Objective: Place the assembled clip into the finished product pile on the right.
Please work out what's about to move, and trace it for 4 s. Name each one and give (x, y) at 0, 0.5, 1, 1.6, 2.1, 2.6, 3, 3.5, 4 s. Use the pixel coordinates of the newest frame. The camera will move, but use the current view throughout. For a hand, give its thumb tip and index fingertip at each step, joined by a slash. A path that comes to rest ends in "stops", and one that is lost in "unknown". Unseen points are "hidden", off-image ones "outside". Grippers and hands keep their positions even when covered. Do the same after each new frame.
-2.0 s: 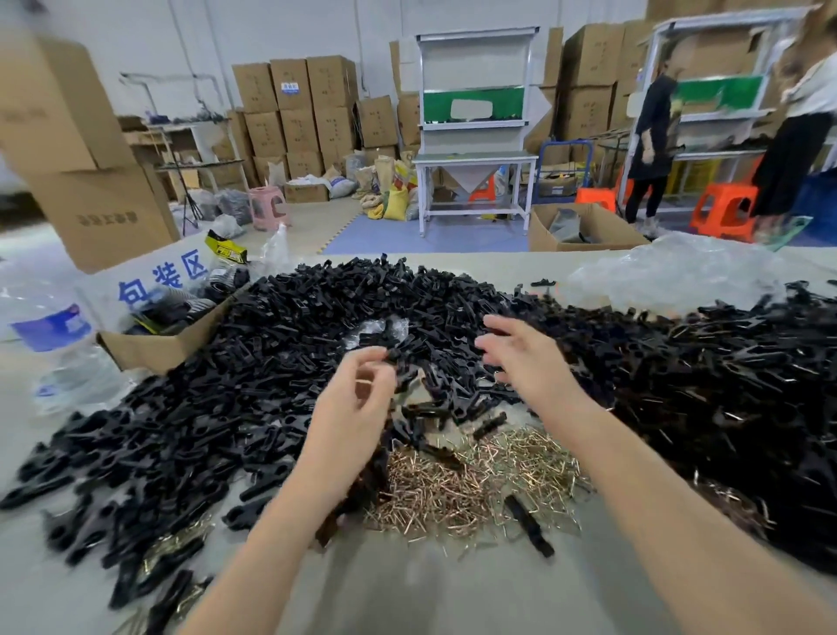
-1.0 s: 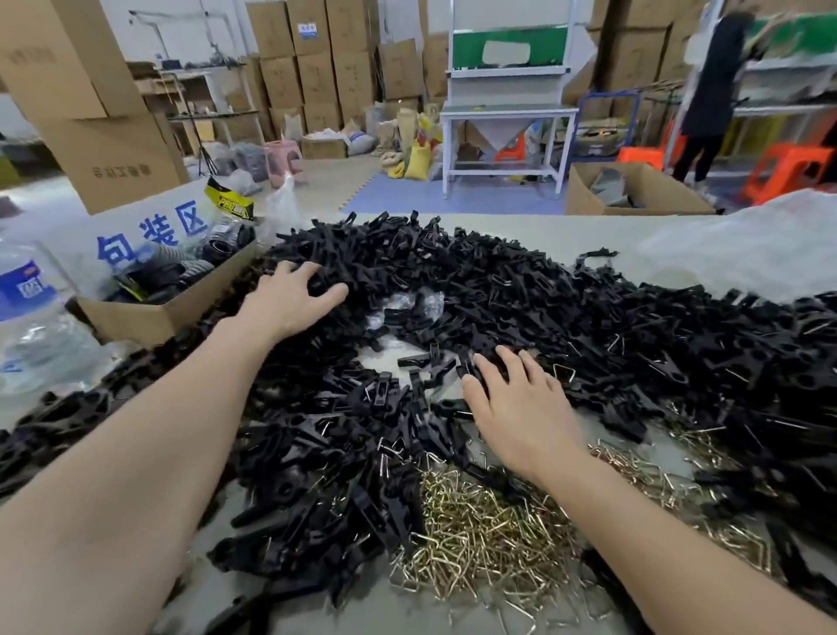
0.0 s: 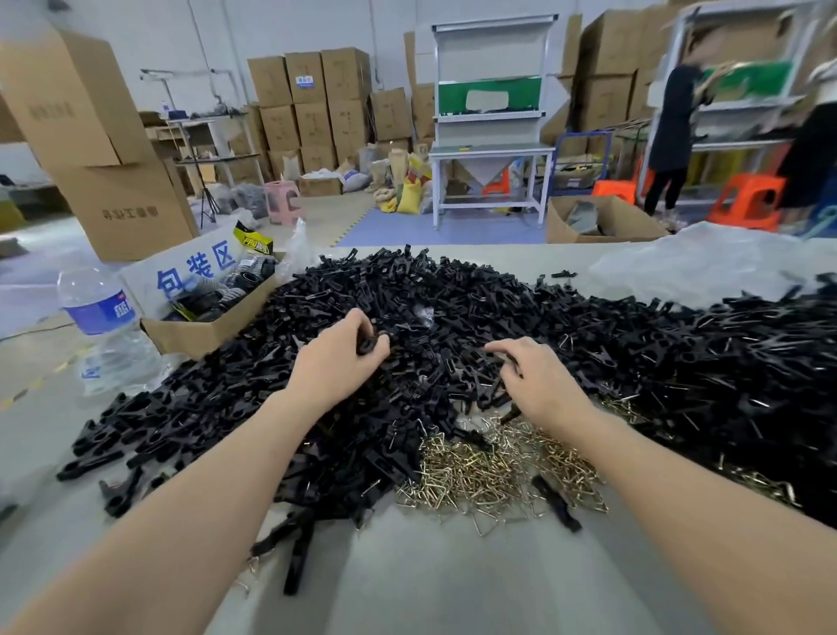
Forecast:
black plastic clip: (366, 343) (375, 340) (402, 359) (405, 346) (514, 421) (562, 403) (575, 404) (579, 403) (582, 404)
left hand: (386, 335)/(366, 340) (393, 331)/(366, 350) (420, 347)/(397, 357) (423, 319)/(431, 366) (506, 376)/(530, 406) (550, 389)/(562, 365) (577, 411)/(584, 383) (565, 403)/(579, 383) (572, 410)/(583, 399)
right hand: (507, 360)/(484, 345) (547, 387)/(522, 367) (568, 416)/(542, 390) (588, 424)/(562, 397) (531, 445)/(525, 416) (591, 403)/(571, 394) (606, 404)/(583, 387) (595, 415)/(583, 386) (594, 413)/(577, 382)

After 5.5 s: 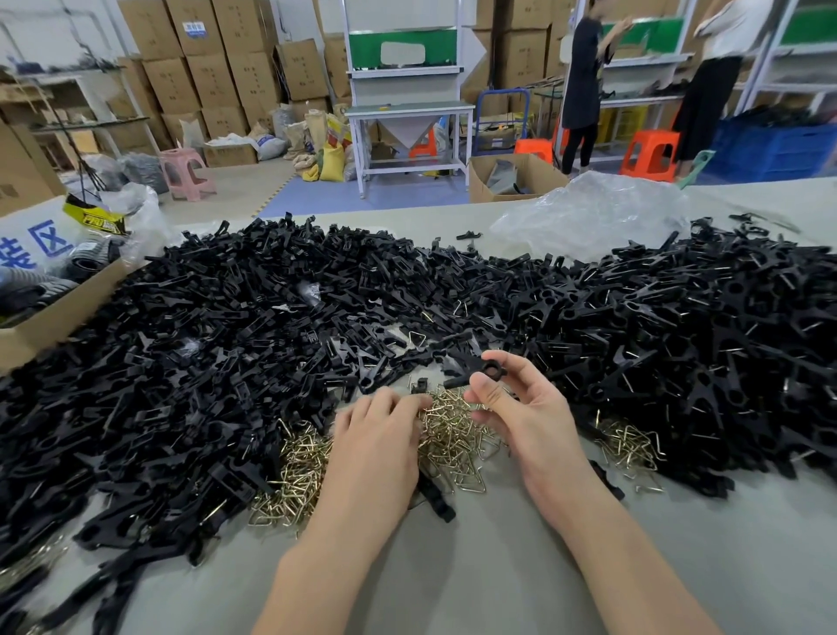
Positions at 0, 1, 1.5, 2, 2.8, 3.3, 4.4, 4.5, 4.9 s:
black plastic clip: (473, 368) (453, 377) (443, 392) (441, 402) (447, 399) (418, 414) (408, 403) stops
brass wire spring: hidden (419, 399) (435, 406) (432, 418) (437, 403) hidden hidden hidden hidden
left hand: (416, 419)/(427, 394) (412, 383)/(427, 364) (429, 395)/(394, 328) (429, 416)/(421, 345) (436, 382)/(432, 353) (437, 392)/(465, 386) (422, 379)/(448, 404) (424, 378)/(440, 416) (427, 376)/(438, 428)
right hand: (472, 382)/(475, 356) (460, 391)/(455, 364) (454, 391)/(441, 368) (455, 410)/(435, 386) (462, 403)/(438, 384) (446, 405)/(410, 398) (423, 411)/(408, 370) (418, 423)/(402, 377) (418, 429)/(400, 396)

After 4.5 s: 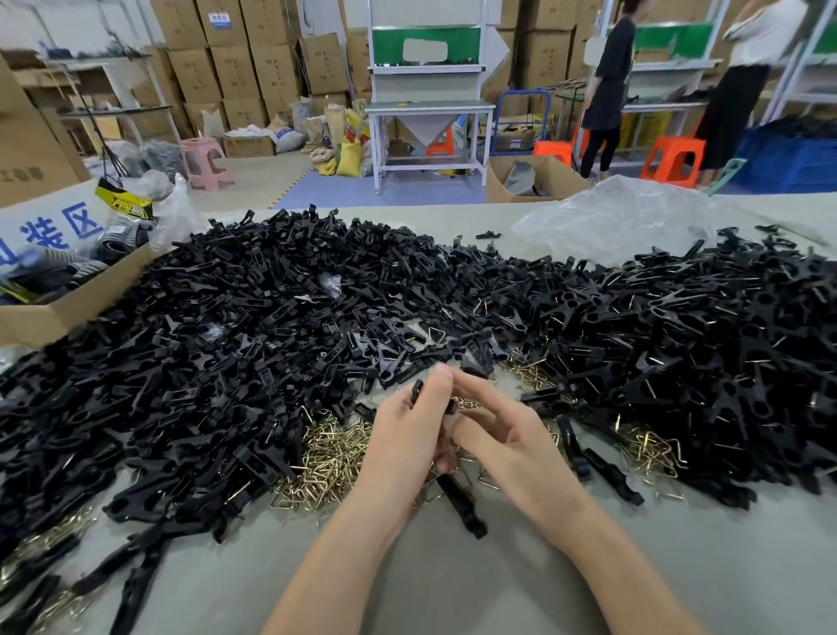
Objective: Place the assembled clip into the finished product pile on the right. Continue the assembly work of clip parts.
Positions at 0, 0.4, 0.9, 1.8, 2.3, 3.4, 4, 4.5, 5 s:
black plastic clip: (434, 397) (436, 398) (566, 316) hidden hidden hidden hidden hidden hidden
black plastic clip: hidden hidden hidden hidden (275, 331) (446, 382) (435, 358) (432, 367) (459, 376)
black plastic clip half: hidden hidden hidden hidden hidden (489, 361) (494, 394) (475, 377) (474, 378)
left hand: (450, 373)/(461, 412) (452, 370)/(462, 423) (463, 381)/(479, 368) (305, 381)/(268, 348) (283, 319)/(289, 313) (447, 366)/(475, 365) (440, 373)/(455, 361) (423, 361)/(438, 349) (436, 365)/(452, 362)
right hand: (442, 416)/(429, 370) (441, 423)/(426, 389) (563, 323)/(549, 320) (462, 388)/(446, 366) (470, 386)/(455, 356) (477, 364)/(467, 361) (511, 346)/(478, 380) (460, 385)/(452, 365) (450, 394)/(450, 371)

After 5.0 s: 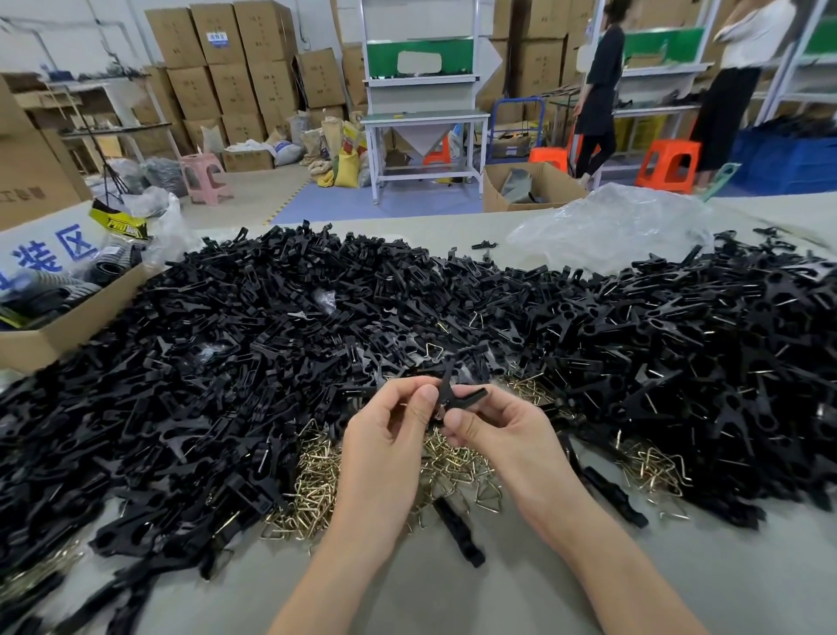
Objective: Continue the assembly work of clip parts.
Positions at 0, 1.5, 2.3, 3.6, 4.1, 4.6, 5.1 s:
black plastic clip: (451, 397) (390, 355) (402, 361) (418, 376) (423, 377) (419, 376) (447, 402)
brass wire spring: hidden hidden (458, 403) (449, 405) (461, 403) (467, 406) (483, 398)
left hand: (428, 386)/(444, 383) (387, 376)/(378, 346) (399, 383)/(387, 348) (414, 395)/(411, 361) (417, 397)/(415, 361) (415, 395)/(410, 359) (437, 422)/(443, 380)
right hand: (442, 417)/(443, 392) (439, 443)/(438, 421) (465, 397)/(457, 398) (466, 418)/(445, 406) (474, 410)/(454, 376) (473, 412)/(465, 340) (487, 388)/(514, 338)

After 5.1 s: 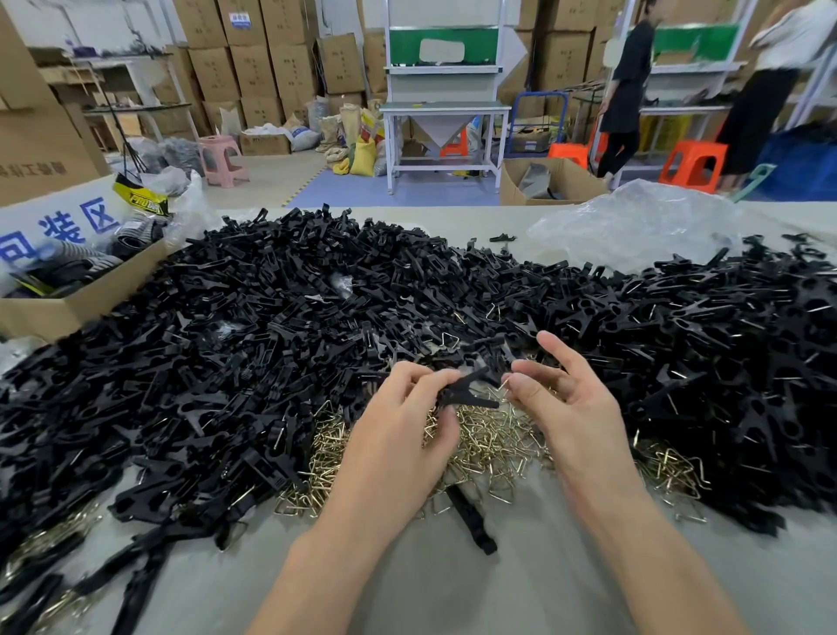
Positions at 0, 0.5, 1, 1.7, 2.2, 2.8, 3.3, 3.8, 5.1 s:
black plastic clip: (467, 390) (478, 398) (480, 399) (477, 402) (480, 400) (493, 413) (511, 417) (508, 425) (512, 431)
left hand: (455, 409)/(464, 369) (465, 418)/(472, 380) (464, 417)/(471, 381) (461, 420)/(470, 385) (462, 420)/(471, 382) (481, 424)/(490, 385) (485, 433)/(507, 404) (486, 445)/(522, 398) (506, 455)/(510, 399)
right hand: (507, 378)/(537, 330) (498, 383)/(520, 339) (502, 379)/(521, 343) (486, 393)/(507, 349) (483, 397)/(499, 353) (497, 375)/(457, 364) (468, 408)/(429, 405) (448, 428)/(485, 430) (517, 356)/(428, 403)

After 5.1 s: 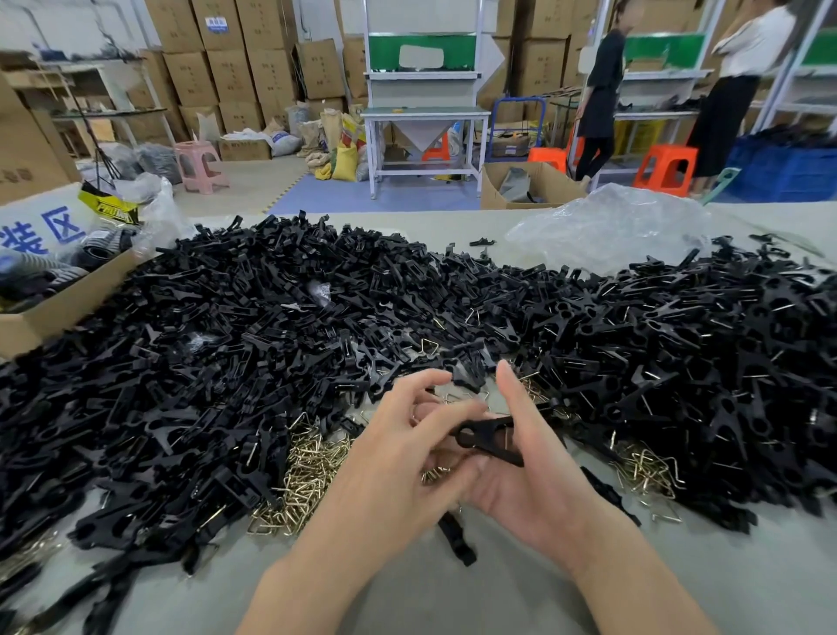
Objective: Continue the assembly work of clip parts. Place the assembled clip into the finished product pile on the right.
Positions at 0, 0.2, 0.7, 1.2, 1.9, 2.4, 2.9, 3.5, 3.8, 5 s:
black plastic clip: (488, 439) (466, 416) (617, 276) hidden hidden hidden hidden hidden hidden hidden
black plastic clip half: hidden hidden hidden hidden (248, 359) (419, 395) (423, 404) (490, 384) (474, 381) (452, 380)
black plastic clip half: hidden hidden hidden hidden hidden hidden hidden (274, 368) (382, 367) (419, 374)
left hand: (482, 463)/(486, 407) (467, 441)/(468, 400) (433, 403)/(428, 356) (303, 417)/(280, 407) (264, 356)/(249, 336) (416, 398)/(431, 379) (430, 404)/(447, 370) (276, 361)/(284, 346) (392, 378)/(373, 327) (412, 384)/(419, 369)
right hand: (491, 363)/(403, 413) (468, 372)/(403, 392) (637, 270)/(570, 273) (442, 394)/(423, 379) (452, 388)/(433, 375) (420, 401)/(384, 404) (428, 386)/(395, 389) (504, 363)/(479, 371) (472, 384)/(458, 372) (449, 394)/(436, 371)

